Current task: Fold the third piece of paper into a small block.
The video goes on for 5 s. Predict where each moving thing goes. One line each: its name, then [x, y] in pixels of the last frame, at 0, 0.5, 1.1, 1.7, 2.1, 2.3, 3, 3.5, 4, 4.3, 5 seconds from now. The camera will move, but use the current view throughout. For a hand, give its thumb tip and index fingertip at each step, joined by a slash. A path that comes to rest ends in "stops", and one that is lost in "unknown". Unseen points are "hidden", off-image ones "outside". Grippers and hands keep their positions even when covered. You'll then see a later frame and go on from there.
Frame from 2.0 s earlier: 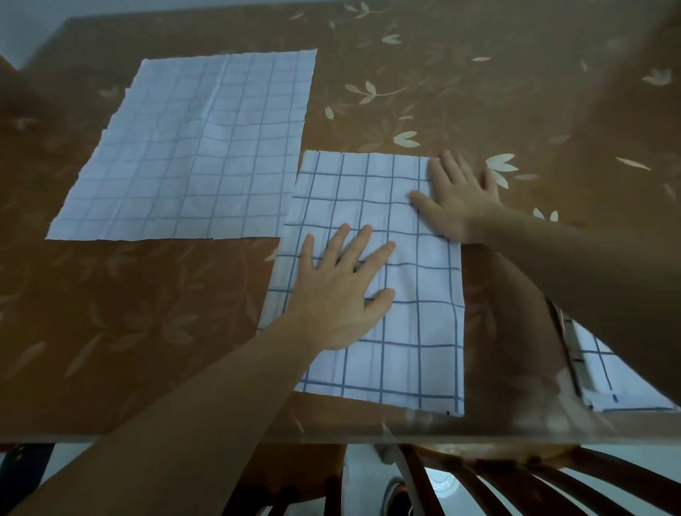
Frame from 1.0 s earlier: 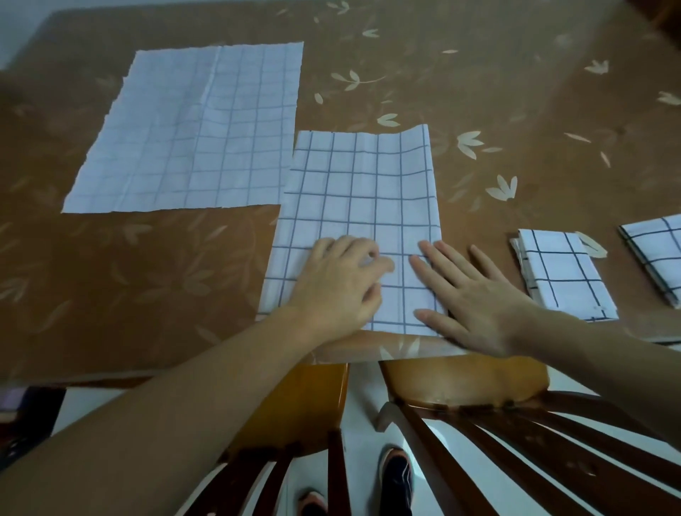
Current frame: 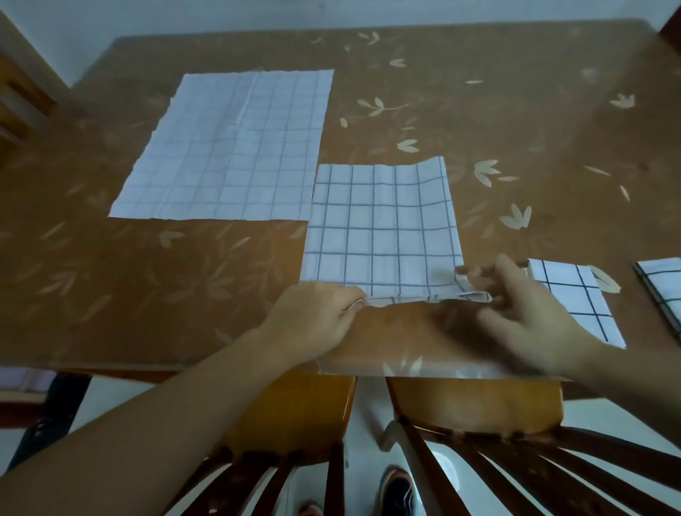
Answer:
white checked paper with dark grid lines: [383, 239] [401, 246] [391, 239] [403, 264] stops
left hand: [363, 300]/[364, 305] [320, 288]/[324, 283] [312, 247]/[313, 259] [331, 265]/[323, 271] [332, 267]/[315, 246] [380, 278]/[378, 248] [384, 287]/[380, 242] [386, 285]/[381, 242] [387, 286]/[382, 244] [436, 265]/[434, 226] [357, 293]/[342, 244]
right hand: [469, 305]/[464, 283] [465, 280]/[477, 303] [449, 256]/[452, 256] [467, 258]/[472, 276] [461, 255]/[479, 278] [463, 254]/[479, 279] [346, 289]/[352, 247] [430, 264]/[447, 222] [418, 237]/[444, 204] [426, 238]/[446, 204] [417, 240]/[444, 205]

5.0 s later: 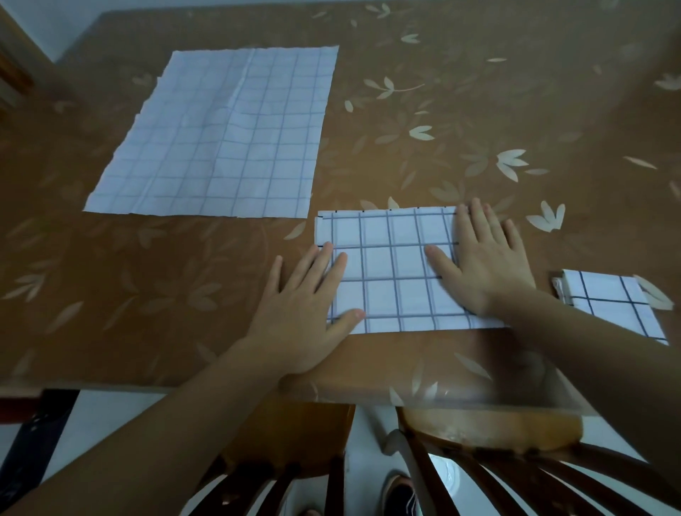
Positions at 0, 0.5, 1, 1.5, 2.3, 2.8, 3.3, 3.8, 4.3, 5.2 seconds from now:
white checked paper with dark grid lines: [406, 269] [406, 269] [404, 273] [399, 281] [425, 283] [421, 286] stops
left hand: [361, 306]/[345, 247] [358, 305]/[342, 247] [348, 304]/[343, 246] [380, 359]/[389, 318] [366, 319]/[371, 325] [380, 286]/[374, 285] [371, 281]/[360, 225] [412, 308]/[397, 242] [399, 300]/[403, 244] [481, 306]/[461, 248]
right hand: [432, 243]/[463, 203] [416, 347]/[421, 338] [447, 346]/[431, 341] [467, 340]/[458, 329] [473, 339]/[461, 354] [478, 280]/[483, 305] [463, 267]/[493, 300] [462, 260]/[488, 291] [341, 287]/[363, 234] [447, 281]/[453, 229]

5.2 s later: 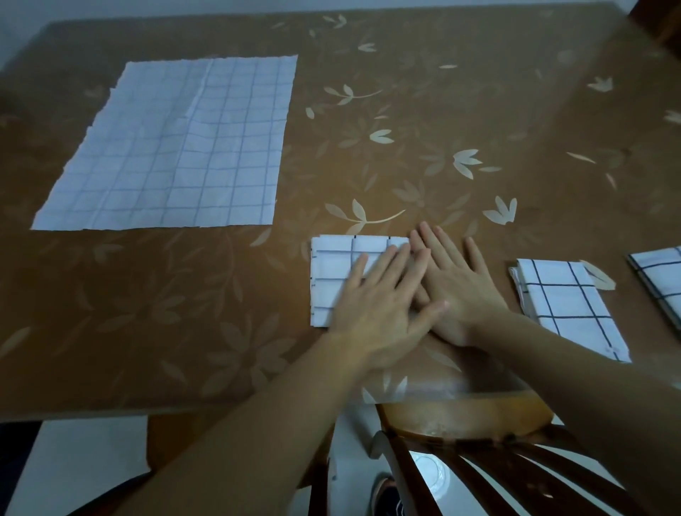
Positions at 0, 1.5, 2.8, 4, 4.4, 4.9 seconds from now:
left hand: [443, 297]/[423, 244] [410, 323]/[401, 316] [360, 304]/[340, 312] [346, 282]/[350, 247] [347, 279]/[348, 239] [360, 269]/[357, 240]
right hand: [411, 276]/[415, 226] [428, 304]/[414, 259] [407, 316]/[408, 311] [417, 267]/[419, 246] [340, 290]/[361, 240] [391, 284]/[398, 237]

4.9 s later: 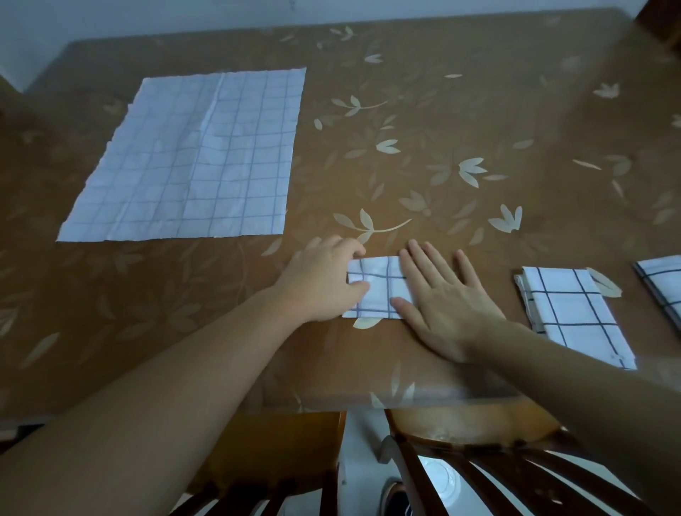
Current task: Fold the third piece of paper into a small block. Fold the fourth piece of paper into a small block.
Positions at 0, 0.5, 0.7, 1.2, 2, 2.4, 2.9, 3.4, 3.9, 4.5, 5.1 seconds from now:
white checked paper with dark grid lines: [394, 287] [391, 306] [386, 304] [394, 280] [324, 381] [292, 330] [298, 328] stops
white checked paper with faint grid lines: [198, 155] [198, 155] [198, 155] [198, 155] [198, 155] [198, 155] [198, 155] [198, 155] [198, 155] [198, 155] [167, 172]
left hand: [368, 277]/[365, 249] [362, 306]/[344, 296] [357, 308]/[343, 307] [375, 296]/[369, 281] [282, 443]/[299, 411] [256, 365]/[254, 343] [167, 376]/[180, 330] outside outside [148, 162]/[152, 118] [130, 150]/[137, 150]
right hand: [398, 293]/[405, 246] [396, 310]/[389, 262] [399, 306]/[413, 249] [430, 290]/[452, 268] [372, 429]/[367, 401] [327, 351]/[328, 344] [289, 333]/[311, 294] outside [41, 133]/[108, 86] [176, 148]/[216, 120] [175, 146]/[181, 154]

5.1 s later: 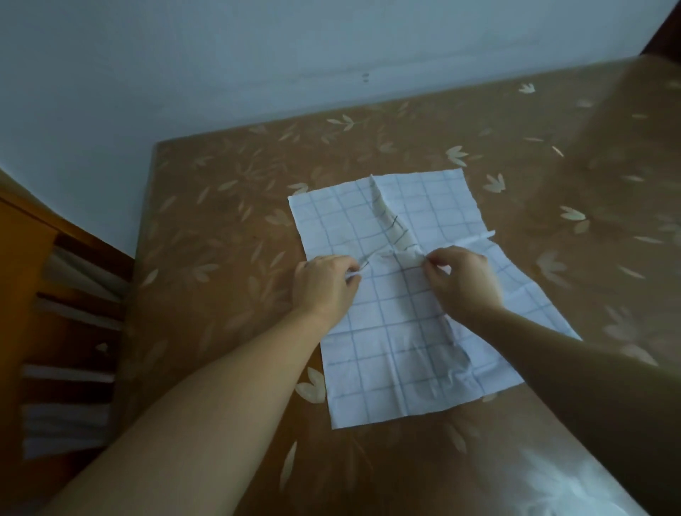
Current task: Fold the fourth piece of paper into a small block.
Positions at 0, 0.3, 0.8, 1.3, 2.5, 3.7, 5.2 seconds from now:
white checked paper with faint grid lines: [406, 287] [419, 334] outside outside outside [439, 407] [448, 464]
left hand: [358, 270]/[356, 268] [362, 311]/[359, 313] outside unknown
right hand: [429, 260]/[426, 265] [463, 305]/[462, 310] outside/[606, 441] outside unknown

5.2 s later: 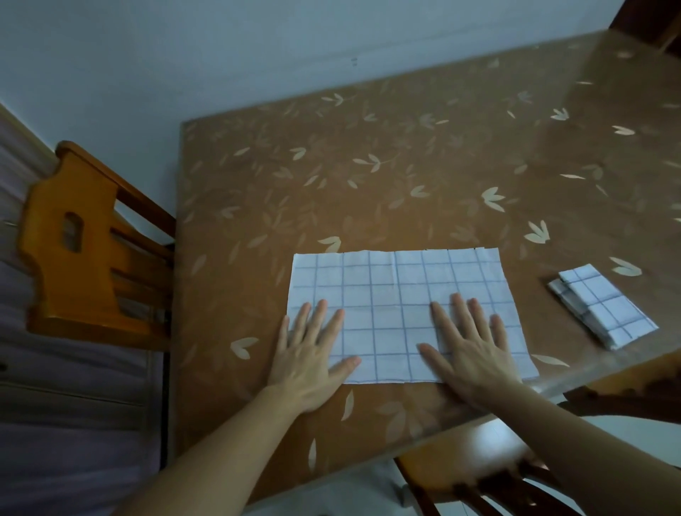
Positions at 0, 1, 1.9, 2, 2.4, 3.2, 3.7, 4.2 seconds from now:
white checked paper with faint grid lines: [402, 315] [402, 315] [402, 315] [402, 315] [402, 315] [415, 300] [369, 311] [354, 323]
left hand: [357, 353]/[340, 303] [375, 343]/[362, 299] [346, 336]/[338, 298] [392, 355]/[395, 327] [473, 390]/[458, 372] [470, 394]/[471, 383] [363, 406]/[370, 391] [296, 376]/[301, 410]
right hand: [423, 341]/[436, 297] [423, 339]/[438, 302] [453, 344]/[467, 306] [452, 343]/[467, 305] [522, 383]/[516, 359] [478, 397]/[499, 402] [458, 390]/[450, 386] [429, 359]/[442, 359]

